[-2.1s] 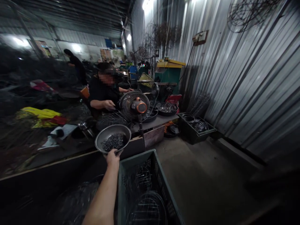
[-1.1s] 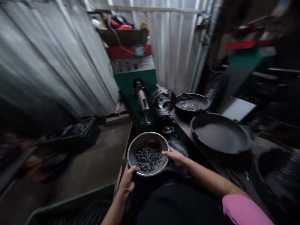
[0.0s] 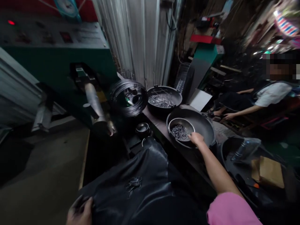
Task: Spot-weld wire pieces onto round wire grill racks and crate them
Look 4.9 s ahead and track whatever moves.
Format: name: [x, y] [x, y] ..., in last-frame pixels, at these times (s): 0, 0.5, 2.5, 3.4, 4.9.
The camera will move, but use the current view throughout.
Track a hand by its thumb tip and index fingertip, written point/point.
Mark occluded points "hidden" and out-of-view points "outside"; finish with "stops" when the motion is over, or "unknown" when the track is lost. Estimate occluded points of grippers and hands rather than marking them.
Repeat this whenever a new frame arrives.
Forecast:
round wire grill rack: hidden hidden outside [125, 166] [138, 166]
left hand: [92, 195]/[86, 195] [97, 194]/[95, 190] outside [77, 187]/[90, 177] [113, 177]/[114, 168]
right hand: [187, 135]/[189, 137] [141, 168]/[138, 166] unknown

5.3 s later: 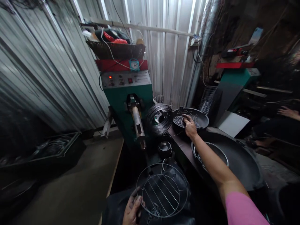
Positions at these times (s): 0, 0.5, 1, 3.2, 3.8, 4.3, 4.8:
round wire grill rack: [162, 192] [163, 190] [163, 186] [158, 184] [159, 184] [154, 178] [146, 158]
single wire ring: [170, 119] [168, 103] [169, 99] [158, 180] [159, 178] [153, 172] [146, 152]
left hand: [140, 196]/[139, 187] [141, 195]/[139, 185] [142, 191]/[140, 182] [136, 185]/[139, 186] [152, 196]/[149, 185] [150, 185]/[147, 178] [142, 165]/[140, 161]
right hand: [184, 117]/[183, 116] [184, 104]/[184, 103] [184, 97]/[184, 96] [170, 187]/[170, 184] [160, 186]/[162, 185] [155, 172]/[157, 172] [148, 152]/[150, 155]

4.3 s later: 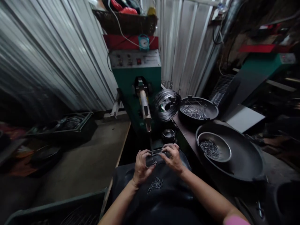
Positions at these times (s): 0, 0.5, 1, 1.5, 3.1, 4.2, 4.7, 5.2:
round wire grill rack: [157, 156] [151, 140] [152, 136] [152, 136] [150, 140] [153, 141] [148, 143] [146, 144]
single wire ring: [157, 151] [151, 134] [151, 131] [151, 131] [151, 136] [153, 137] [148, 139] [146, 140]
left hand: [153, 162]/[151, 155] [147, 145]/[145, 141] [147, 141]/[147, 137] [147, 139]/[147, 135] [166, 142]/[158, 141] [155, 145]/[150, 145] [151, 146]/[146, 148] [151, 147]/[146, 148]
right hand: [159, 152]/[160, 152] [153, 134]/[155, 137] [154, 130]/[156, 133] [154, 129]/[155, 132] unknown

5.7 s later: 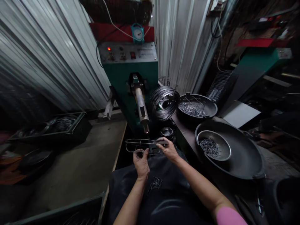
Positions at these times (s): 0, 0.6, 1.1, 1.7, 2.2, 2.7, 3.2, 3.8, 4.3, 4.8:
round wire grill rack: [146, 147] [148, 140] [147, 138] [151, 137] [151, 141] [145, 143] [147, 138] [148, 137] [152, 137] [150, 142]
single wire ring: [146, 142] [147, 135] [147, 133] [150, 133] [150, 136] [144, 137] [146, 133] [147, 132] [152, 134] [150, 137]
left hand: [147, 149]/[141, 151] [152, 143]/[147, 144] [151, 141]/[147, 143] [152, 139]/[148, 142] [144, 143]/[141, 147] [138, 144]/[135, 148] [138, 140]/[136, 144] [142, 143]/[137, 143] [158, 144]/[143, 138] [153, 143]/[146, 145]
right hand: [157, 145]/[157, 142] [158, 138]/[159, 137] [152, 134]/[154, 133] [161, 132]/[162, 132] [162, 135]/[164, 133] [155, 138]/[156, 135] [151, 133]/[152, 131] [158, 131]/[159, 129] [164, 138]/[165, 136] [160, 140]/[161, 137]

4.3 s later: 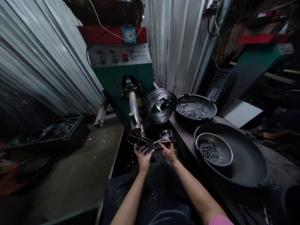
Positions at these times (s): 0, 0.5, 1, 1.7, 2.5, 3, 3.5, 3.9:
round wire grill rack: [148, 144] [145, 150] [137, 151] [140, 149] [143, 146] [146, 148] [147, 148] [144, 145]
single wire ring: [148, 140] [145, 144] [137, 145] [139, 143] [143, 140] [147, 141] [147, 142] [144, 140]
left hand: [154, 150]/[138, 144] [148, 151]/[141, 152] [143, 151]/[136, 154] [146, 150]/[139, 153] [144, 145]/[139, 149] [156, 150]/[152, 149] [158, 155]/[152, 151] [151, 153]/[148, 148]
right hand: [160, 144]/[161, 142] [155, 147]/[156, 144] [148, 147]/[148, 144] [149, 146]/[148, 144] [156, 140]/[156, 139] [166, 142]/[163, 142] [162, 147]/[162, 145] [152, 145]/[152, 143]

